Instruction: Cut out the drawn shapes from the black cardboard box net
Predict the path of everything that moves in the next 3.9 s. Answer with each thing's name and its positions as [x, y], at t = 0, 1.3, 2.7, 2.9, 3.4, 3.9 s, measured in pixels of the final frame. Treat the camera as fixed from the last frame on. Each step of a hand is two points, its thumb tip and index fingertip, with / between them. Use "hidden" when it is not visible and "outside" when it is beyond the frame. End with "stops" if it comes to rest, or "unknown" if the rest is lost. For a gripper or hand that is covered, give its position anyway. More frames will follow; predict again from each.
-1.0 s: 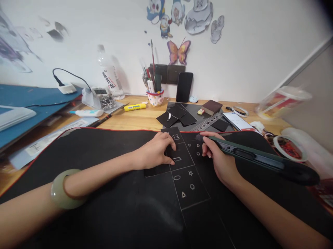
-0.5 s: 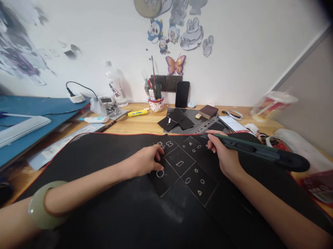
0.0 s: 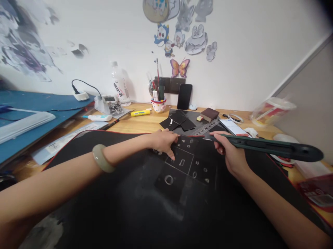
dark green utility knife: [263, 146] [229, 163] [223, 170] [225, 170] [220, 184] [222, 183]
left hand: [176, 160]/[177, 144] [174, 168]/[187, 149] [175, 166]/[183, 145] unknown
right hand: [216, 134]/[211, 134] [194, 152]/[193, 152] [186, 156]/[184, 157] [187, 159]/[184, 157] [186, 162]/[183, 161] [188, 163]/[185, 162]

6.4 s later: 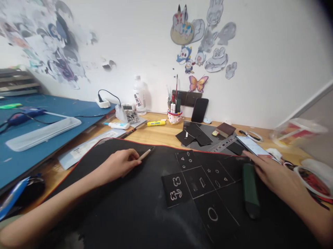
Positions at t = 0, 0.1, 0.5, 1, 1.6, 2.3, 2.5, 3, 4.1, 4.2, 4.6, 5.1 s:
craft knife with beige handle: [142, 157] [147, 165] [217, 214] [232, 174] [234, 181] [232, 184] [233, 185] [234, 187] [234, 185] [234, 186] [235, 187] [236, 188]
left hand: [143, 161]/[139, 163] [151, 163]/[149, 166] [218, 201]/[223, 210] [196, 181]/[196, 178] [194, 176]/[201, 176] stops
right hand: [259, 162]/[249, 153] [257, 160]/[252, 147] [207, 196]/[197, 184] [212, 164]/[212, 176] [206, 174]/[214, 181] [207, 176]/[215, 181] [208, 176]/[215, 181] [209, 178]/[217, 184] [207, 177]/[216, 182] [208, 178]/[215, 182] [209, 178]/[217, 184] [210, 180]/[218, 184]

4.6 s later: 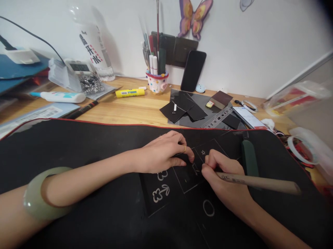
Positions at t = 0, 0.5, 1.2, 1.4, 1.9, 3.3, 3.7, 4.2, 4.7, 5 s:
black cardboard box net with drawn shapes: [190, 172] [190, 172] [190, 172] [190, 172] [190, 172] [190, 172] [190, 172] [190, 171] [185, 187] [154, 163]
craft knife with beige handle: [247, 181] [250, 183] [256, 158] [254, 158] [230, 190] [324, 149] [279, 171] [257, 166] [282, 167] [301, 172]
left hand: [186, 162]/[193, 161] [186, 162]/[193, 161] [194, 168]/[195, 168] [194, 168]/[193, 170] [192, 162]/[192, 163] [192, 171]/[199, 170] [189, 168]/[193, 161] [192, 174]/[195, 159] [180, 220]/[188, 195] [155, 156]/[158, 157]
right hand: [205, 165]/[218, 174] [207, 167]/[221, 175] [220, 141]/[228, 156] [221, 140]/[221, 153] [199, 173]/[200, 168] [280, 129]/[268, 134] [221, 154]/[226, 162] [214, 150]/[215, 163] [235, 143]/[233, 155] [247, 139]/[246, 151]

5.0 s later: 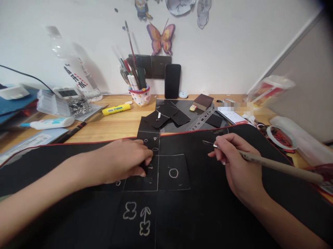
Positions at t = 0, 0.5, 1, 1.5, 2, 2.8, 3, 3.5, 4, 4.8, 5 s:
black cardboard box net with drawn shapes: [143, 173] [145, 173] [175, 174] stops
craft knife with beige handle: [258, 160] [253, 144] [237, 169] [216, 163] [220, 163] [216, 164] [216, 165] [218, 168] [222, 176] [223, 160] [226, 159]
left hand: [140, 166]/[143, 166] [133, 163]/[134, 149] [169, 161]/[170, 160] [178, 204]/[182, 184] [179, 206]/[179, 186] [177, 205]/[182, 189] [177, 205]/[182, 189] [180, 206]/[182, 189] [178, 205]/[181, 187] [176, 186]/[182, 176] [173, 177]/[179, 169]
right hand: [216, 137]/[217, 148] [213, 139]/[214, 142] [194, 158]/[199, 158] [181, 160]/[189, 165] [183, 161]/[193, 166] [181, 162]/[191, 170] [180, 163]/[191, 172] [181, 163]/[190, 172] [184, 166]/[193, 174] [187, 155]/[196, 164] [190, 151]/[199, 160]

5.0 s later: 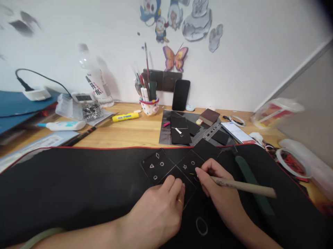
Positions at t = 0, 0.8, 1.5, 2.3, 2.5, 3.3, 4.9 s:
black cardboard box net with drawn shapes: [178, 187] [178, 187] [178, 187] [178, 187] [178, 187] [178, 187] [196, 161]
craft knife with beige handle: [234, 184] [231, 180] [235, 182] [222, 193] [222, 193] [231, 194] [263, 202]
left hand: [176, 196]/[183, 188] [184, 204]/[180, 204] [181, 184]/[180, 189] [179, 204]/[179, 185] [178, 203]/[179, 185] [175, 204]/[180, 198] outside
right hand: [196, 169]/[204, 180] [198, 165]/[206, 176] [197, 166]/[206, 177] [186, 184]/[196, 193] [186, 184]/[197, 194] [189, 182]/[198, 193] [222, 175]/[231, 160]

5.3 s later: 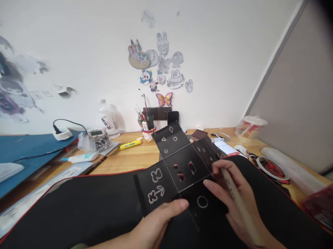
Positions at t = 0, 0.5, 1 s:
black cardboard box net with drawn shapes: [186, 168] [175, 182] [173, 203]
craft knife with beige handle: [235, 196] [220, 205] [214, 195]
left hand: [187, 202]/[193, 196] [179, 202]/[195, 201] [173, 240]/[182, 228]
right hand: [206, 179]/[214, 169] [197, 192]/[197, 180] [190, 187]/[187, 195]

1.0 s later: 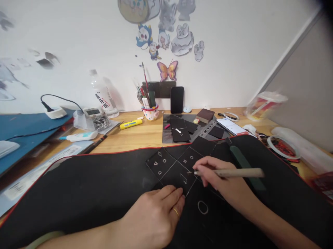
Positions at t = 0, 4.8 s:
craft knife with beige handle: [227, 173] [199, 196]
left hand: [181, 213]/[189, 202] [179, 191]/[186, 190]
right hand: [199, 165]/[195, 173] [196, 189]/[199, 198]

